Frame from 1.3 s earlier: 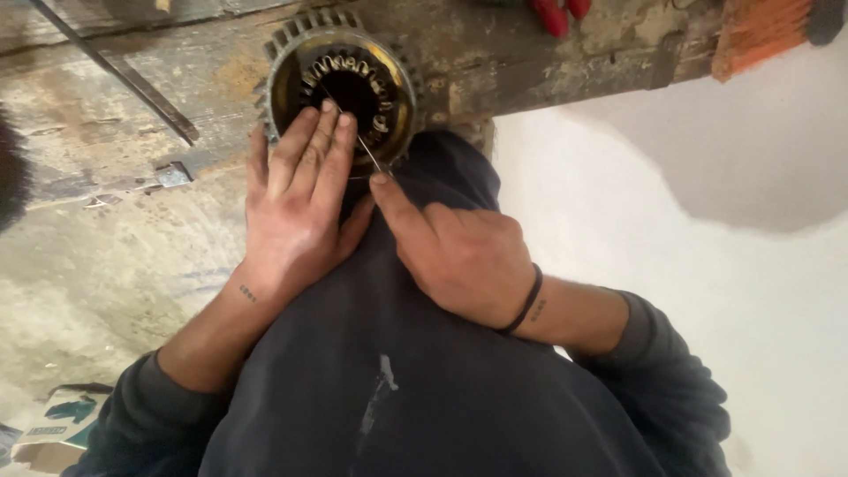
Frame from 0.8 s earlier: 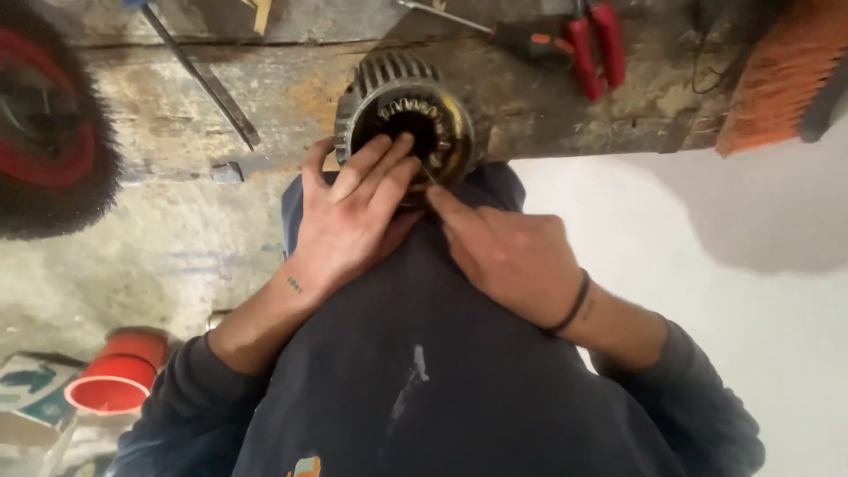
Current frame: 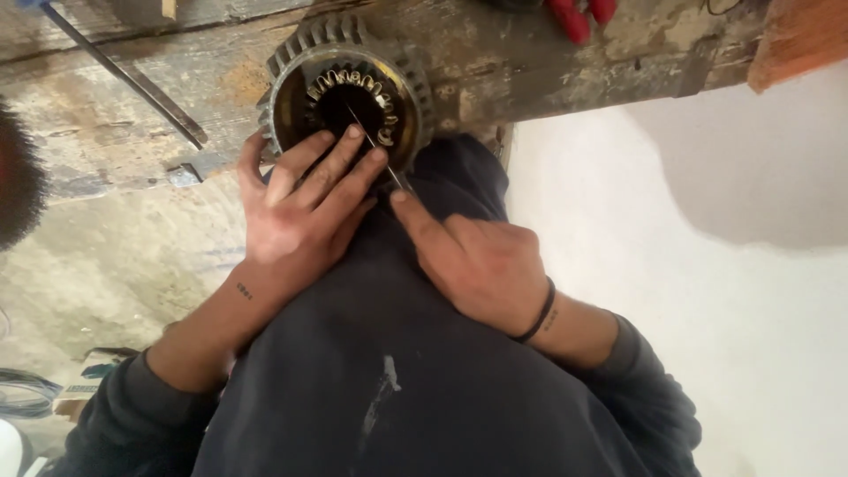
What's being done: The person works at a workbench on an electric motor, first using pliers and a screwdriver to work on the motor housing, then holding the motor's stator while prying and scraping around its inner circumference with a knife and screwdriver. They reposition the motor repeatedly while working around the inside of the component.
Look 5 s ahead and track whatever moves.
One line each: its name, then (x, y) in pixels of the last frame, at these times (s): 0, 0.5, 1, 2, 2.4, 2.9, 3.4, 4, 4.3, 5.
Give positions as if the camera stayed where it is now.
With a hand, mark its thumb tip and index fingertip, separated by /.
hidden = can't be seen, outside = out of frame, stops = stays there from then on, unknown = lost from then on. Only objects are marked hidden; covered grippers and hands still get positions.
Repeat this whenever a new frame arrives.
finned metal motor housing with stator: (346, 103) (345, 102) (343, 105) (338, 100) (337, 101) (334, 110) (335, 112) (311, 105) (317, 106) (317, 112)
thin-bladed knife: (384, 162) (383, 169) (376, 165) (368, 162) (363, 158) (341, 152) (350, 166) (353, 157) (343, 146) (345, 151)
left hand: (370, 190)/(377, 151) (366, 193)/(374, 157) (366, 194)/(370, 154) (360, 191)/(370, 165) (361, 194)/(366, 160) (361, 200)/(340, 140) (363, 205)/(344, 145) (361, 197)/(365, 168) (356, 192)/(332, 140) (364, 200)/(326, 134)
right hand: (424, 239)/(400, 193) (428, 241)/(395, 201) (426, 236)/(387, 196) (424, 249)/(394, 214) (414, 240)/(383, 201) (385, 212)/(345, 162) (369, 199)/(349, 178) (420, 229)/(400, 216) (402, 212)/(379, 200) (400, 218)/(383, 214)

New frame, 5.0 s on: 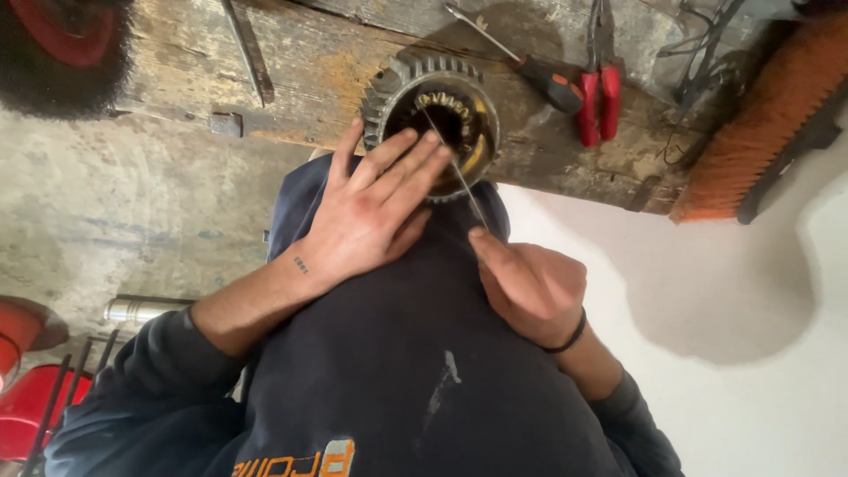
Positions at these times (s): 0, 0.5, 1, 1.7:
left hand: (422, 214)/(441, 150) (426, 208)/(444, 151) (432, 199)/(449, 158) (430, 229)/(439, 160)
right hand: (477, 244)/(477, 236) (486, 230)/(486, 223) (496, 226)/(497, 226) (491, 235)/(495, 196)

